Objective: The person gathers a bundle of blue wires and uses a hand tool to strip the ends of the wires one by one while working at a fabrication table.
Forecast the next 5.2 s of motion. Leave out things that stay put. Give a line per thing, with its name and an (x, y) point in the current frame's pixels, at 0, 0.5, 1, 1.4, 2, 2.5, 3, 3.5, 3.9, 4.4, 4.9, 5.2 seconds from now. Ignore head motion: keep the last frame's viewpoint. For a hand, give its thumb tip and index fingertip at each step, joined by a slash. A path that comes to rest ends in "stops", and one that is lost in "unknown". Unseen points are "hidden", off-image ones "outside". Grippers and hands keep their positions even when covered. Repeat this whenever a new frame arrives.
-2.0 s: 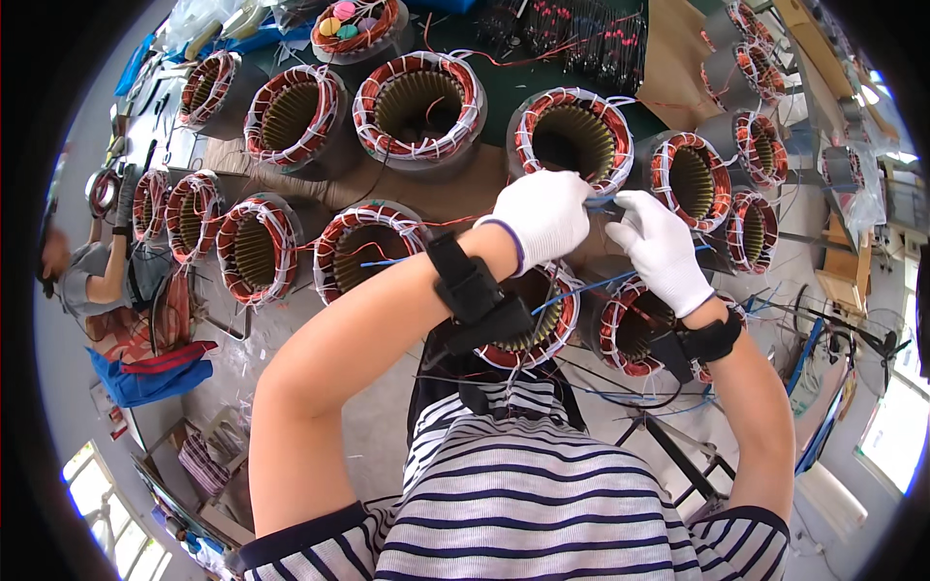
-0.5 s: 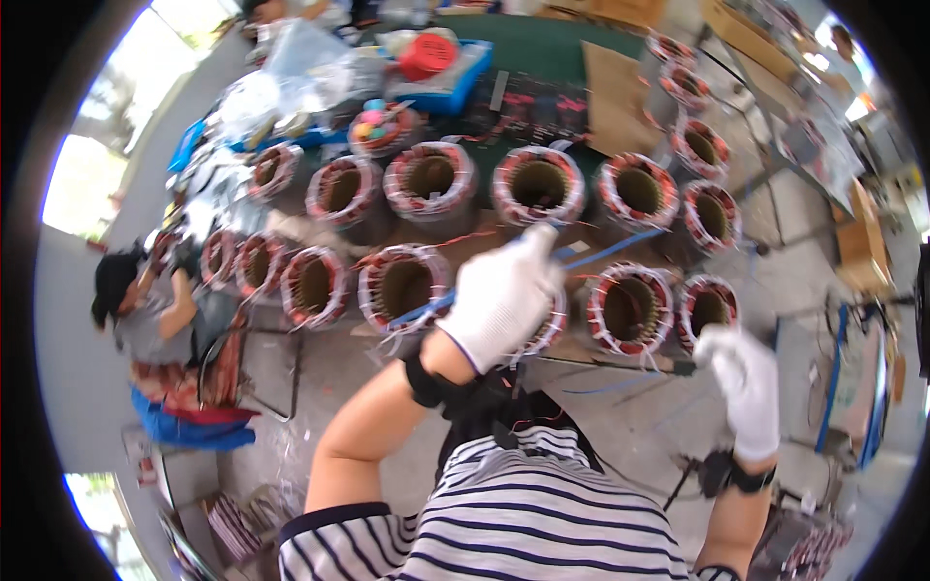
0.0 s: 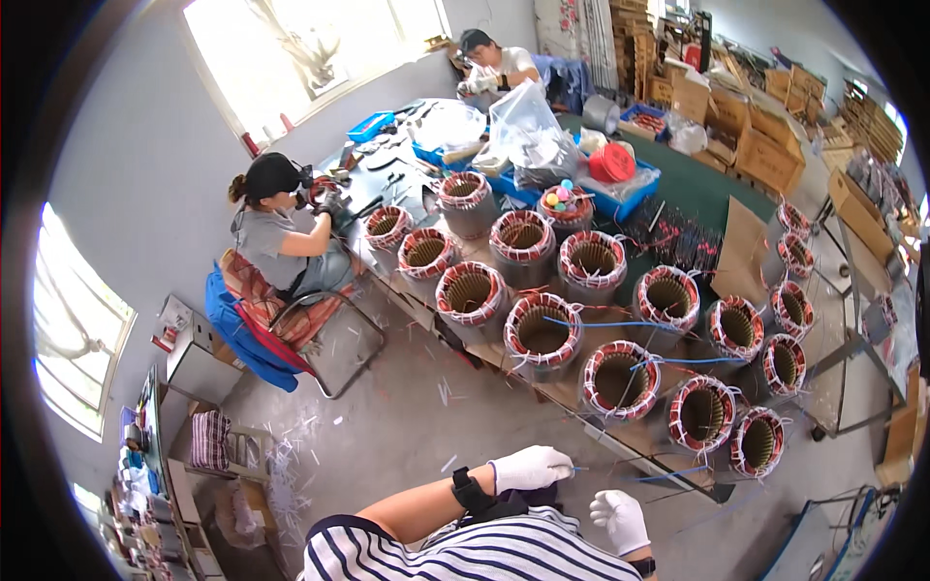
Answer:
blue lead wire: (584, 468) (515, 477) (536, 493) (540, 499) (549, 493) (550, 411) (519, 278) (572, 261) (593, 286) stops
left hand: (569, 475)/(568, 477) (504, 487)/(506, 488) (528, 500)/(530, 508) (534, 507)/(536, 513) (537, 502)/(538, 502) (535, 416)/(539, 413) (505, 279)/(509, 276) (567, 267)/(571, 269) (590, 295)/(596, 297) (582, 288)/(590, 291) (583, 289)/(591, 294) (584, 290)/(590, 298)
right hand: (609, 494)/(597, 498) (589, 537)/(586, 532) (536, 490)/(533, 484) (600, 529)/(592, 529) (590, 510)/(590, 506) (561, 422)/(569, 405) (605, 266)/(604, 281) (603, 288)/(604, 290) (605, 297)/(607, 282) (598, 288)/(592, 297) (600, 298)/(595, 306) (602, 286)/(602, 298)

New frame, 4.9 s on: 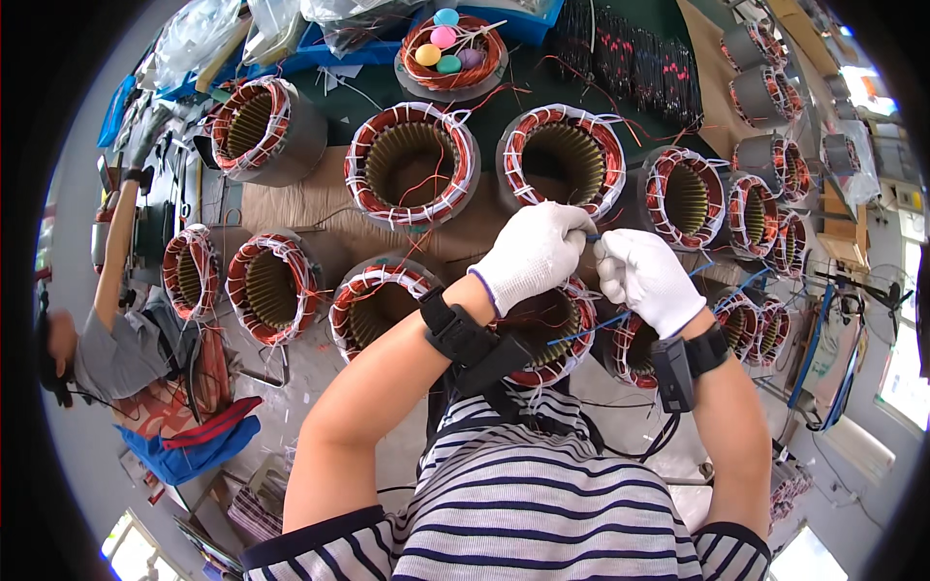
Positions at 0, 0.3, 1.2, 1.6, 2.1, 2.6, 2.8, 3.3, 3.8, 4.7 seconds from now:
blue lead wire: (591, 238) (593, 240) (597, 230) (470, 244) (453, 236) (547, 233) (547, 233) hidden hidden hidden
left hand: (578, 236)/(586, 232) (579, 237)/(585, 236) (580, 228)/(584, 232) (574, 233)/(585, 225) (565, 232)/(575, 228) (618, 363)/(629, 331) (695, 460)/(710, 439) (776, 452)/(781, 445) (841, 357)/(841, 353) (868, 232)/(866, 229)
right hand: (612, 247)/(603, 256) (614, 229)/(613, 244) (608, 251)/(614, 220) (621, 248)/(615, 242) (605, 241)/(603, 244) (712, 397)/(734, 375) (731, 454)/(746, 444) (781, 455)/(789, 447) (831, 378)/(831, 373) (852, 197)/(851, 196)

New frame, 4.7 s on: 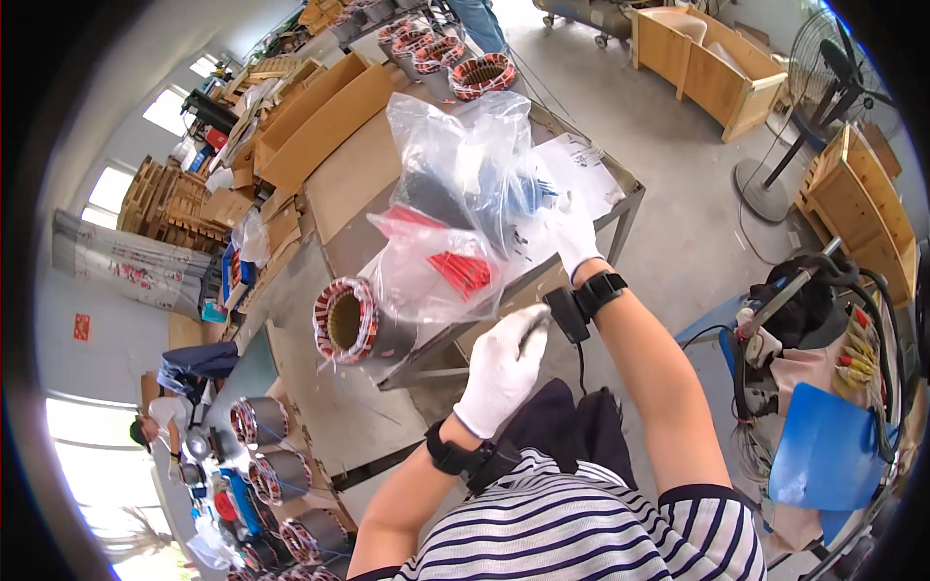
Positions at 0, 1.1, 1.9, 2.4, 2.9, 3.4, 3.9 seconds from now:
bundle of blue wires: (520, 189) hidden (529, 204) (564, 196) (557, 147) (540, 145) (604, 130)
left hand: (538, 330)/(541, 311) (536, 229)/(526, 222) (514, 227)/(481, 219) (558, 218)/(559, 223) (571, 126)/(574, 125) (552, 118)/(551, 111) (577, 221)/(591, 196)
right hand: (536, 216)/(551, 195) (508, 222)/(497, 211) (511, 193)/(506, 192) (576, 214)/(576, 221) (594, 225)/(595, 228) (568, 191)/(569, 184) (583, 127)/(577, 127)

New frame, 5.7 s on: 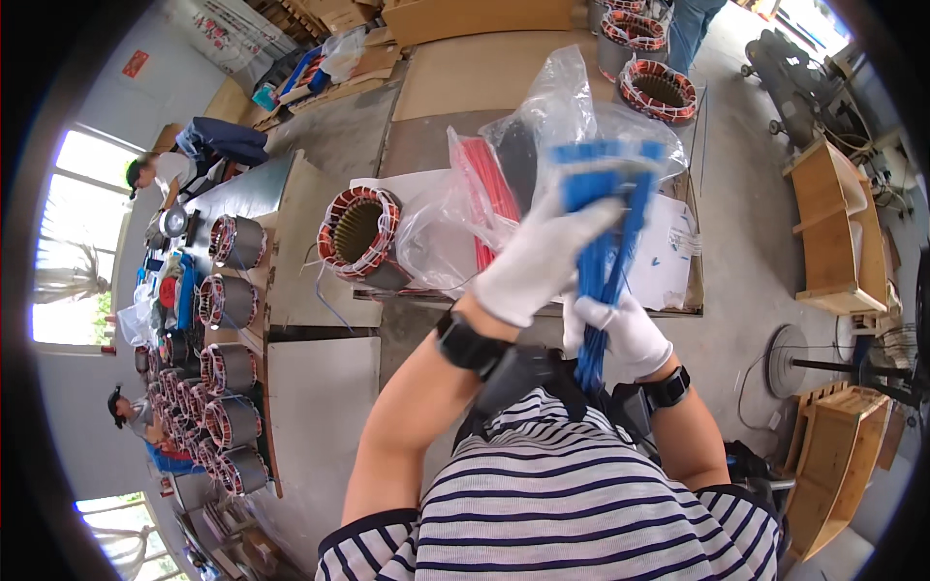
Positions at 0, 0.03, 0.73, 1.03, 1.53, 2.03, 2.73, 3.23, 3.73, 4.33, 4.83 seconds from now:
bundle of blue wires: (604, 261) (622, 259) (555, 313) (485, 355) (466, 365) (476, 360) (475, 364) (468, 365) (471, 365) (465, 374) (462, 377)
left hand: (621, 205)/(631, 182) (649, 210)/(656, 185) (566, 325)/(564, 315) (516, 356)/(509, 363) (492, 355)/(489, 362) (506, 349)/(501, 356) (504, 351)/(499, 360) (495, 353)/(491, 362) (498, 353)/(495, 361) (488, 362)/(489, 368) (486, 364)/(488, 370)
right hand: (582, 299)/(560, 298) (589, 286)/(571, 289) (610, 295)/(628, 252) (670, 210)/(672, 210) (640, 210)/(639, 205) (686, 222)/(685, 223) (632, 219)/(634, 200) (665, 253)/(668, 252) (648, 281)/(653, 261) (627, 231)/(617, 227) (628, 198)/(621, 202)

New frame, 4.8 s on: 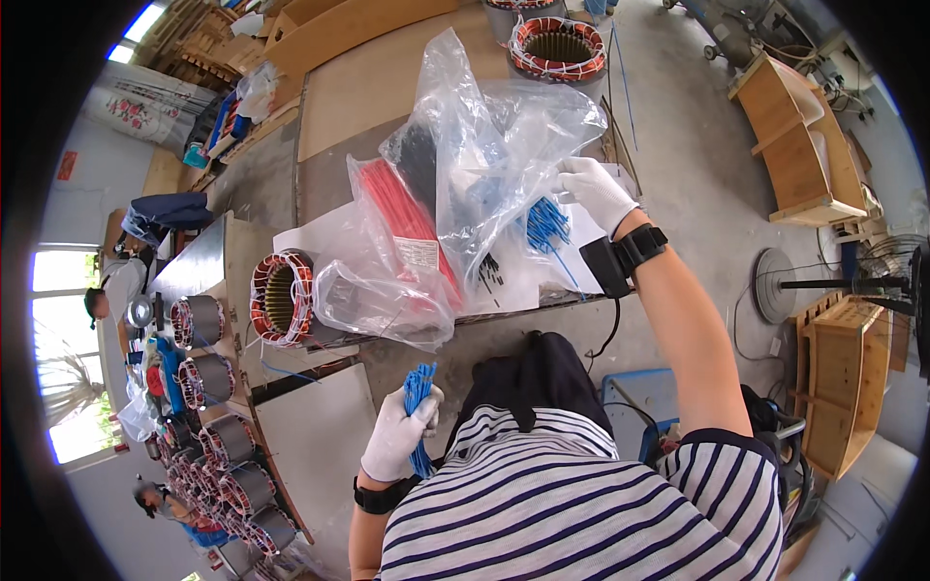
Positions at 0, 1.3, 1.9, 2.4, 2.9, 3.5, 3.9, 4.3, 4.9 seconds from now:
bundle of blue wires: (416, 417) (431, 411) (424, 414) (423, 415) (422, 414) (440, 418) (436, 456) (443, 492) (428, 462)
left hand: (435, 399)/(441, 403) (450, 395)/(453, 400) (442, 396)/(448, 399) (442, 398)/(447, 400) (442, 395)/(449, 399) (477, 402)/(482, 415) (470, 442)/(470, 461) (479, 486)/(489, 481) (461, 450)/(460, 472)
right hand: (551, 179)/(546, 184) (573, 233)/(579, 233) (584, 250)/(590, 247) (560, 246)/(560, 241) (564, 227)/(557, 225) (450, 393)/(451, 378) (448, 412)/(491, 417) (466, 459)/(497, 458) (442, 426)/(456, 421)

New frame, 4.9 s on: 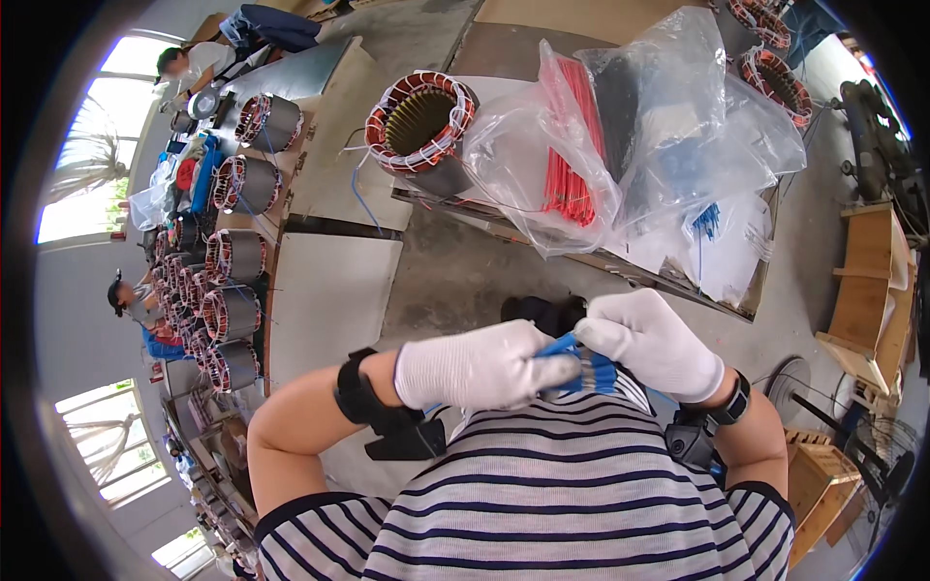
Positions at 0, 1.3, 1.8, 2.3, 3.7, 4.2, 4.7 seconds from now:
bundle of blue wires: (523, 369) (457, 304) (483, 304) (518, 352) (474, 331) (510, 317) (449, 335)
left hand: (574, 371)/(543, 395) (504, 288)/(476, 323) (536, 288)/(512, 326) (574, 352)/(555, 364) (516, 338)/(491, 352) (563, 314)/(553, 319) (512, 341)/(513, 344)
right hand: (576, 336)/(575, 338) (714, 323)/(715, 345) (736, 216)/(728, 206) (575, 329)/(592, 358) (731, 266)/(727, 263) (605, 311)/(602, 318) (704, 320)/(696, 353)

